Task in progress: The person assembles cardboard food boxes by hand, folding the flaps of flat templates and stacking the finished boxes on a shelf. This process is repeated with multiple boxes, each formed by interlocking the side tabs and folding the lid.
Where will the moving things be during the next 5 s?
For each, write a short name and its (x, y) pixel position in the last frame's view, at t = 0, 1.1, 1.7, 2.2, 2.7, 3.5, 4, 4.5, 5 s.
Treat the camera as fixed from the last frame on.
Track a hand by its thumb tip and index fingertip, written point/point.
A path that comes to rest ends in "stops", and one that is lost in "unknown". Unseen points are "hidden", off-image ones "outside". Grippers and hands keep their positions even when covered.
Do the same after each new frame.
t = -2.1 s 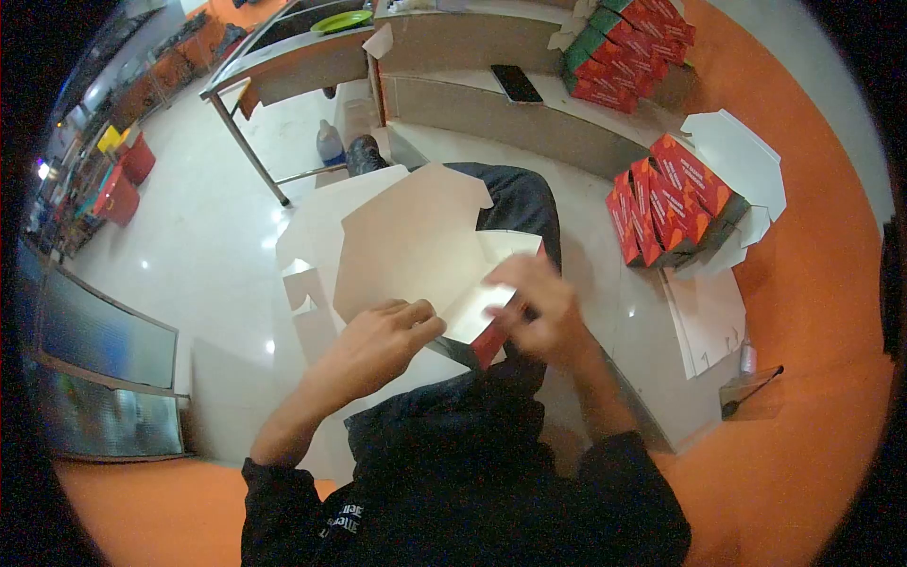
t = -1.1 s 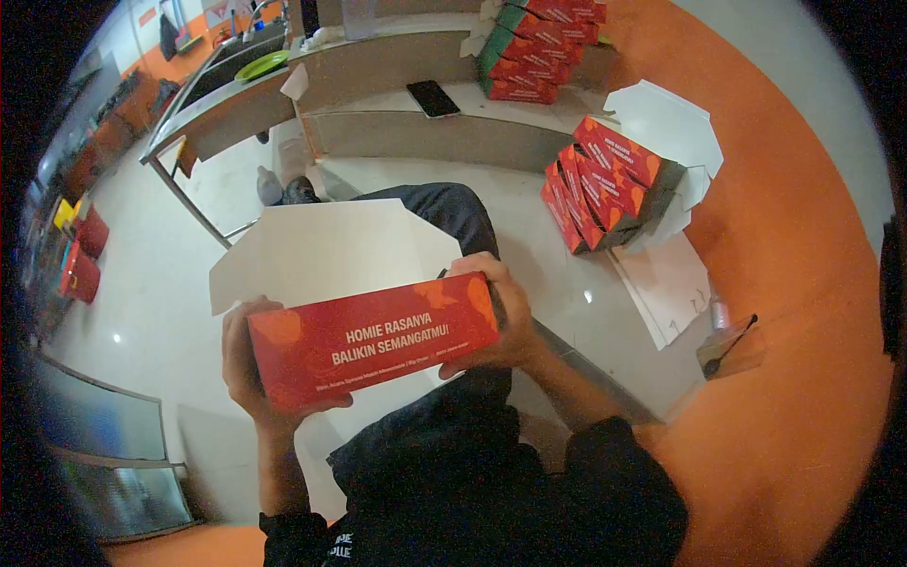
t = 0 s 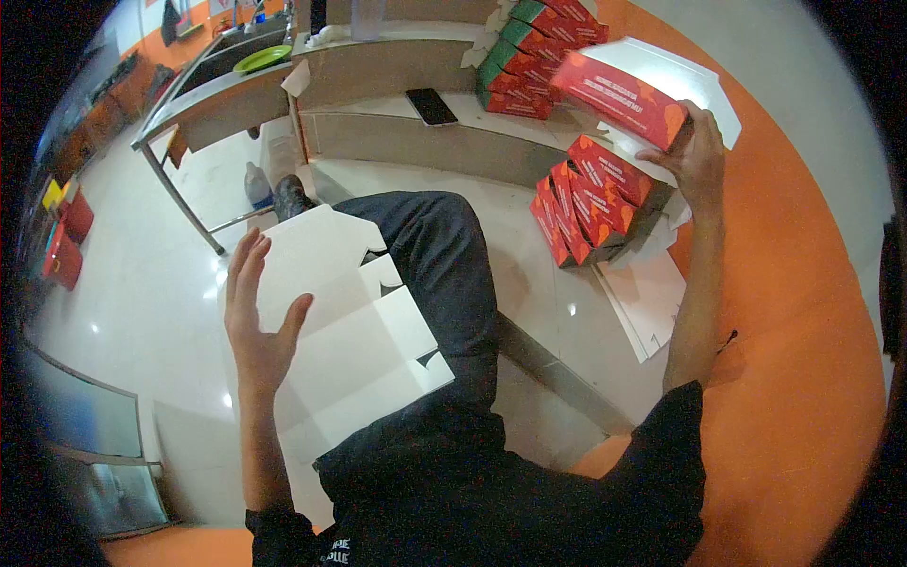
red and green cardboard food box: (638, 96) (652, 105) (635, 142) (631, 155) stops
red and green cardboard food box: (347, 326) (347, 326) (347, 326) (323, 330) (327, 311) (326, 314) (334, 315) (333, 296) (298, 270)
left hand: (295, 297)/(268, 239) (275, 314)/(270, 290) (271, 319)/(266, 297) (277, 405)/(256, 389) (269, 398)/(243, 387) (315, 376)/(305, 369) (340, 357)/(328, 339) (348, 305)/(344, 301) (340, 305)/(327, 296)
right hand: (640, 150)/(679, 100) (648, 130)/(659, 118) (628, 156)/(643, 165) (407, 330)/(421, 308) (432, 325)/(438, 312) (404, 323)/(400, 323) (376, 351)/(383, 340) (429, 300)/(411, 301) (407, 343)/(397, 315)

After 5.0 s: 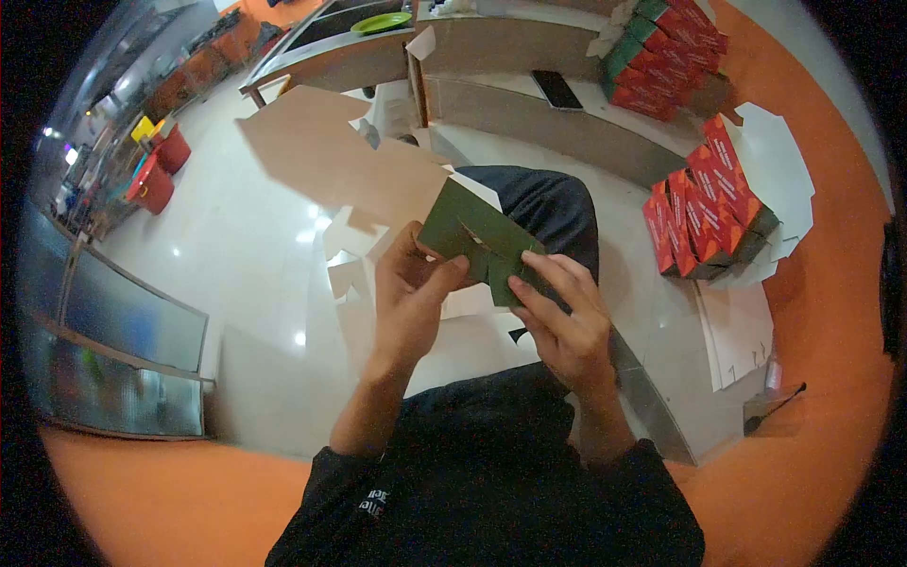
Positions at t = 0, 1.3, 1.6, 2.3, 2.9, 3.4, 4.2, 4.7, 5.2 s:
red and green cardboard food box: (432, 213) (517, 246) (511, 245) (492, 254) (497, 242) (524, 249) (462, 253) (457, 261) (457, 260)
left hand: (463, 257)/(452, 246) (464, 288)/(471, 250) (473, 296)/(455, 259) (482, 282)/(461, 264) (464, 318)/(473, 252) (424, 331)/(439, 279) (475, 330)/(491, 297) (460, 307)/(477, 289) (456, 305)/(469, 286)
right hand: (518, 310)/(517, 279) (542, 270)/(553, 222) (540, 253)/(562, 219) (502, 330)/(513, 235) (508, 312)/(508, 230) (573, 325)/(577, 222) (518, 290)/(521, 254) (525, 273)/(518, 241) (522, 265)/(521, 228)

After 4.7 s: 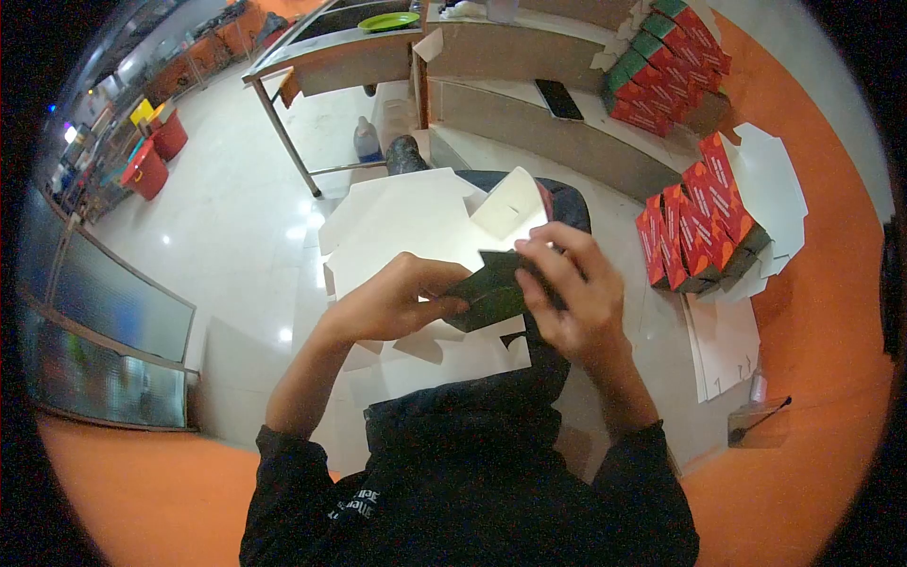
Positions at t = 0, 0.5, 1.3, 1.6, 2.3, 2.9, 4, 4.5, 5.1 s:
red and green cardboard food box: (461, 262) (465, 261) (443, 207) (449, 219) (472, 248) (471, 246) (479, 235) (496, 287) (541, 168)
left hand: (459, 309)/(476, 292) (456, 306)/(470, 288) (426, 206)/(425, 171) (414, 201)/(422, 166) (464, 246)/(464, 208) (460, 238)/(475, 228) (473, 229)/(468, 229) (461, 230)/(439, 157) (416, 180)/(432, 166)
right hand: (527, 278)/(523, 246) (525, 270)/(529, 233) (453, 297)/(457, 265) (479, 288)/(478, 252) (504, 290)/(526, 235) (495, 287)/(517, 257) (505, 268)/(531, 238) (562, 212)/(562, 173) (560, 261)/(577, 243)

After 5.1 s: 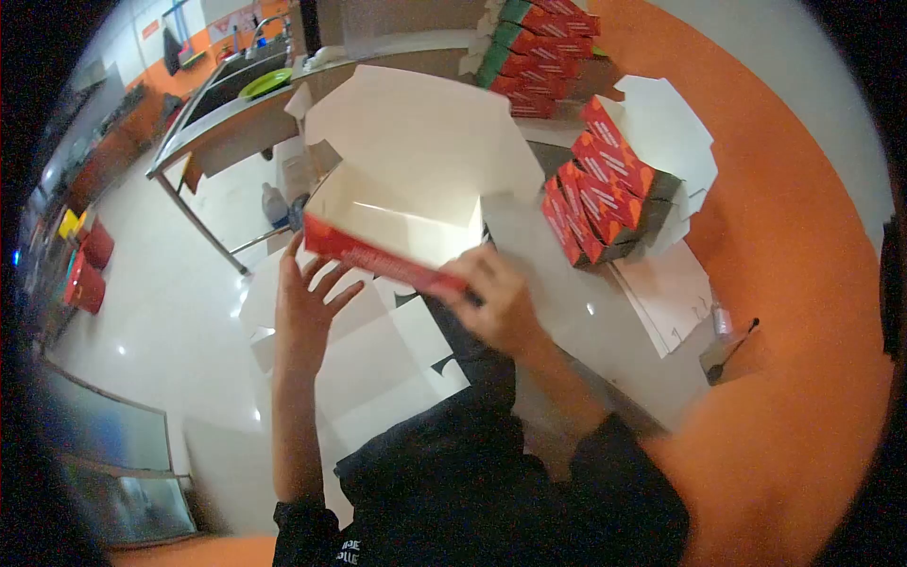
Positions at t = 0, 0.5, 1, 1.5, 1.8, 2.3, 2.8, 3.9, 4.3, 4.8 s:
red and green cardboard food box: (411, 198) (679, 122) (656, 131) (647, 129) stops
stack of flat cardboard box templates: (368, 347) (368, 347) (368, 347) (346, 339) (345, 345) (337, 343) (347, 342) (342, 345) stops
left hand: (286, 257)/(304, 235) (258, 316)/(259, 294) (258, 325)/(253, 308) (292, 412)/(281, 400) (291, 407)/(290, 401) (273, 415)/(284, 404) (277, 411)/(287, 396) (297, 425)/(292, 410) (289, 426)/(285, 416) (290, 418)/(279, 404)
right hand: (441, 287)/(451, 266) (676, 146)/(686, 132) (663, 144)/(670, 130) (420, 344)/(432, 317) (435, 335)/(438, 321) (443, 333)/(442, 323) (437, 332)/(438, 323) (438, 331)/(444, 320) (443, 313)/(446, 315) (433, 346)/(439, 313)

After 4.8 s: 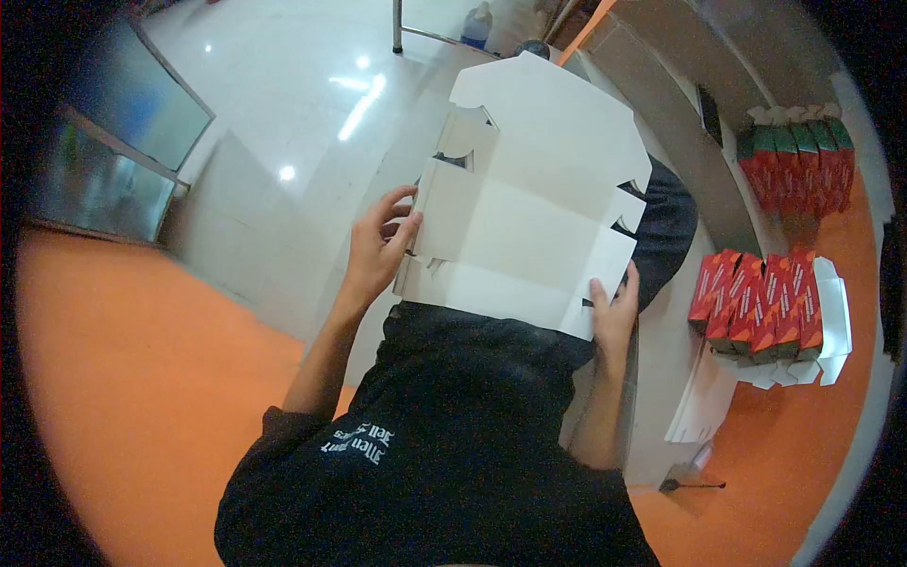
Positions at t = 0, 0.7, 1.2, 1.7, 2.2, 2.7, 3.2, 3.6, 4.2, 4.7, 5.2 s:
stack of flat cardboard box templates: (527, 201) (550, 198) (560, 207) (556, 191) (553, 181) (575, 144) (585, 139) (588, 145) (596, 137) (601, 133) (604, 133)
left hand: (420, 216)/(416, 191) (422, 283)/(435, 242) (422, 268)/(442, 225) (505, 272)/(486, 235) (509, 264)/(500, 237) (546, 237)/(535, 197) (559, 226)/(545, 185) (558, 224)/(548, 183) (567, 214)/(553, 173) (575, 203)/(555, 164) (581, 200)/(558, 160)
right hand: (598, 279)/(624, 260) (575, 326)/(595, 290) (597, 336)/(611, 305) (583, 329)/(596, 303) (566, 312)/(597, 278) (566, 250)/(574, 208) (579, 238)/(582, 202) (585, 238)/(580, 202) (593, 224)/(593, 195) (597, 215)/(592, 188) (600, 211)/(595, 185)

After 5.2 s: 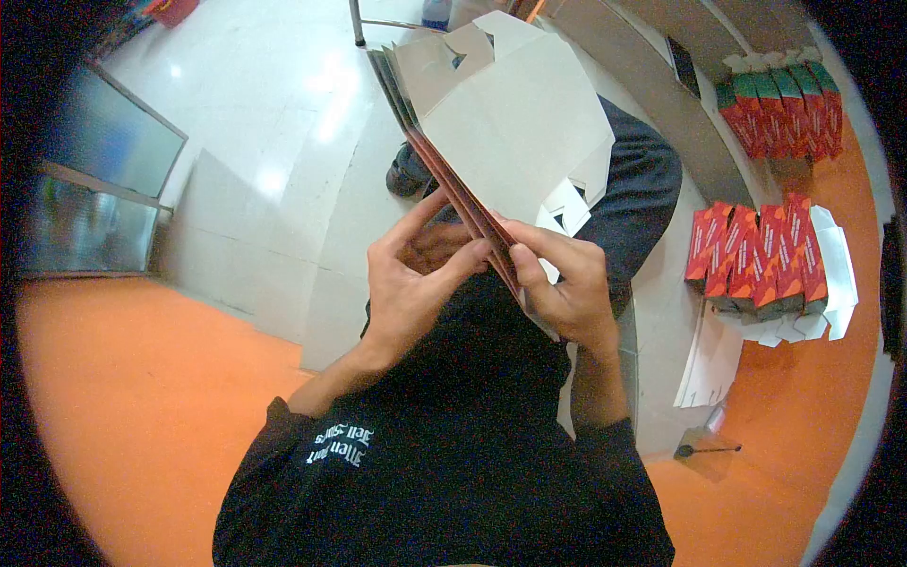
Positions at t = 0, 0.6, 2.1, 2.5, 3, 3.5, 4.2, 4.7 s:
stack of flat cardboard box templates: (496, 149) (509, 144) (502, 154) (495, 165) (487, 178) (454, 188) (469, 186) (468, 202)
left hand: (484, 244)/(456, 190) (499, 236)/(465, 180) (488, 246)/(459, 188) (482, 264)/(453, 203) (478, 279)/(447, 216) (385, 300)/(378, 271) (424, 313)/(433, 313) (343, 305)/(315, 234)
right hand: (512, 249)/(501, 217) (512, 252)/(507, 211) (508, 264)/(504, 219) (504, 278)/(501, 233) (500, 294)/(495, 252) (401, 333)/(402, 300) (450, 339)/(450, 301) (530, 369)/(544, 325)

